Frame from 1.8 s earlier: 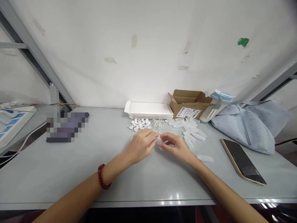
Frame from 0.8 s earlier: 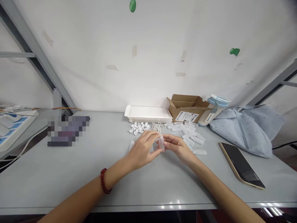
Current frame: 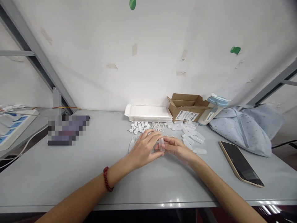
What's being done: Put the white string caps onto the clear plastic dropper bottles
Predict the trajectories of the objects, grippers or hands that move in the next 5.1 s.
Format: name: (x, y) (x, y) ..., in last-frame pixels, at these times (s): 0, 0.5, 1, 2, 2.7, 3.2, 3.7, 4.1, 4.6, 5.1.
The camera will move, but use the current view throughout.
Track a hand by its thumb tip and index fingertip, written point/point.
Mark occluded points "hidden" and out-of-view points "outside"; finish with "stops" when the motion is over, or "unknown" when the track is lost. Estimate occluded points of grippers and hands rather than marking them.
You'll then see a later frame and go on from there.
clear plastic dropper bottle: (161, 145) (157, 146) stops
clear plastic dropper bottle: (187, 144) (187, 144) (187, 144) (187, 144) (187, 144) (187, 144) (187, 144) (188, 144) (175, 141) (162, 146)
white string cap: hidden hidden hidden (162, 138) (159, 140) (160, 144) (158, 137) (157, 137) (158, 139) (157, 139)
left hand: (162, 152)/(164, 138) (156, 151)/(160, 142) (156, 151)/(159, 144) (157, 153)/(158, 141) (158, 144)/(161, 140) (160, 146)/(161, 147) (156, 138)/(156, 141) stops
right hand: (162, 145)/(155, 143) (160, 145)/(155, 140) (159, 149)/(155, 143) (165, 140)/(163, 137) (164, 142)/(161, 143) (162, 145)/(162, 145) (182, 131)/(184, 134) (186, 140)/(191, 142) (175, 143)/(178, 146) (162, 147)/(163, 149)

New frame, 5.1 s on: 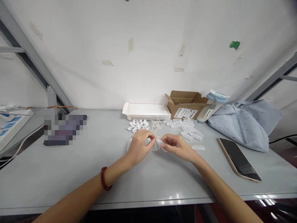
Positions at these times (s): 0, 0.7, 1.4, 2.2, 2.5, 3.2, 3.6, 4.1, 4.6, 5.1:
white string cap: hidden hidden hidden hidden hidden hidden hidden (171, 134) (163, 143) (167, 146)
left hand: (154, 139)/(155, 141) (154, 139)/(157, 142) (154, 141)/(158, 139) (160, 148)/(163, 138) (159, 150)/(162, 141) (158, 149)/(161, 142) (159, 150)/(161, 142) (160, 150)/(162, 142) (161, 147)/(163, 143) (160, 145)/(162, 148)
right hand: (161, 145)/(162, 147) (161, 144)/(157, 137) (161, 143)/(159, 135) (161, 141)/(159, 140) (161, 143)/(158, 143) (161, 143)/(158, 144) (163, 140)/(161, 139) (174, 137)/(170, 134) (162, 138)/(163, 138) (166, 136)/(166, 135)

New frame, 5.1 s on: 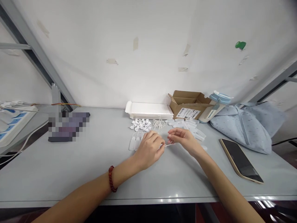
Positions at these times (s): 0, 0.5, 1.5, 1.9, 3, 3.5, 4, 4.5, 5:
clear plastic dropper bottle: (204, 148) (204, 148) (167, 149) (167, 148) (169, 135) stops
white string cap: (170, 145) (168, 142) (162, 142) (164, 140) (166, 135) hidden hidden hidden hidden
left hand: (163, 144)/(165, 147) (161, 142)/(163, 146) (160, 140)/(162, 143) (161, 140)/(165, 140) (162, 142)/(169, 138) (162, 144)/(169, 136) (163, 144)/(169, 137) (162, 144)/(169, 137) (165, 148)/(172, 140)
right hand: (169, 135)/(169, 134) (190, 138)/(198, 139) (166, 151)/(163, 148) (165, 150)/(162, 148) (168, 138)/(168, 133) (167, 140)/(167, 133) (166, 140)/(168, 133) (166, 141)/(168, 135) (169, 138)/(169, 136)

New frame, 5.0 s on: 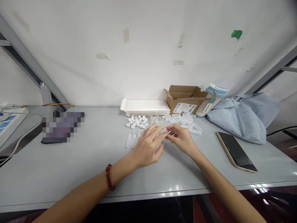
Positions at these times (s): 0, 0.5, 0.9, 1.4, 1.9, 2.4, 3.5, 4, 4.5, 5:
clear plastic dropper bottle: (164, 132) (164, 140) (163, 140) (162, 140) (162, 139) (162, 139) (162, 139) (162, 139) hidden hidden
clear plastic dropper bottle: (183, 131) (183, 131) (183, 131) hidden hidden hidden (180, 129) (162, 132) stops
white string cap: hidden hidden hidden hidden hidden hidden (154, 120) (152, 128) (155, 131) (157, 131)
left hand: (161, 144)/(168, 135) (159, 143)/(163, 134) (159, 143)/(161, 137) (160, 145)/(161, 138) (160, 144)/(161, 138) (155, 135)/(154, 134) (152, 118)/(153, 115) (150, 135)/(152, 130) (153, 140)/(156, 134) (155, 142)/(159, 135)
right hand: (165, 134)/(166, 131) (162, 136)/(164, 137) (161, 134)/(163, 137) (161, 133)/(162, 135) (171, 128)/(170, 129) (180, 131)/(179, 127) (179, 131)/(177, 129) (162, 135)/(161, 132) (162, 136)/(160, 129) (162, 137)/(159, 128)

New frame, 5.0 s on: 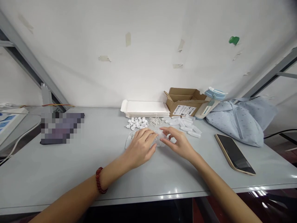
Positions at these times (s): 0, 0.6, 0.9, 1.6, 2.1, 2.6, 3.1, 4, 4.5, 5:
clear plastic dropper bottle: (161, 134) (160, 134) (160, 133) (162, 140) (159, 143) (163, 141) (171, 138) (166, 142) stops
white string cap: (157, 133) hidden hidden (160, 132) (161, 132) (162, 133) (168, 130) hidden hidden (164, 132)
left hand: (155, 144)/(159, 137) (153, 143)/(159, 137) (152, 139)/(156, 135) (162, 148)/(163, 132) (159, 147)/(163, 134) (162, 146)/(164, 136) (170, 144)/(171, 133) (168, 145)/(166, 139) (169, 145)/(166, 138) (147, 121)/(150, 121)
right hand: (162, 139)/(159, 130) (162, 138)/(160, 134) (163, 136)/(161, 134) (163, 135)/(157, 135) (160, 139)/(156, 135) (163, 136)/(161, 135) (170, 132)/(168, 136) (167, 137)/(164, 138) (167, 137)/(164, 138) (175, 127)/(172, 127)

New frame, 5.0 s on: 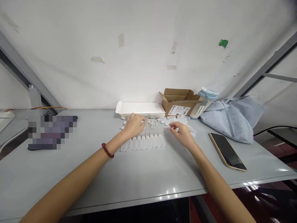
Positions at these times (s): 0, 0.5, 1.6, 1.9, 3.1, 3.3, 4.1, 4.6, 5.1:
clear plastic dropper bottle: hidden hidden (176, 125) (177, 125) (163, 128) (162, 130) stops
white string cap: hidden (147, 122) (150, 117) (153, 118) (158, 124) (159, 126) (160, 126) (163, 122) (164, 123)
left hand: (142, 122)/(145, 122) (141, 127)/(149, 126) (147, 122)/(151, 117) (152, 122)/(154, 122) (159, 126)/(158, 125) (161, 127)/(160, 127) (163, 130)/(163, 132) (164, 134)/(165, 128) (165, 136)/(167, 127)
right hand: (170, 127)/(168, 127) (171, 127)/(167, 122) (176, 127)/(174, 122) (176, 125)/(175, 120) (164, 131)/(163, 126) (162, 133)/(161, 127) (163, 132)/(161, 127) (167, 127)/(162, 123) (167, 127)/(161, 123)

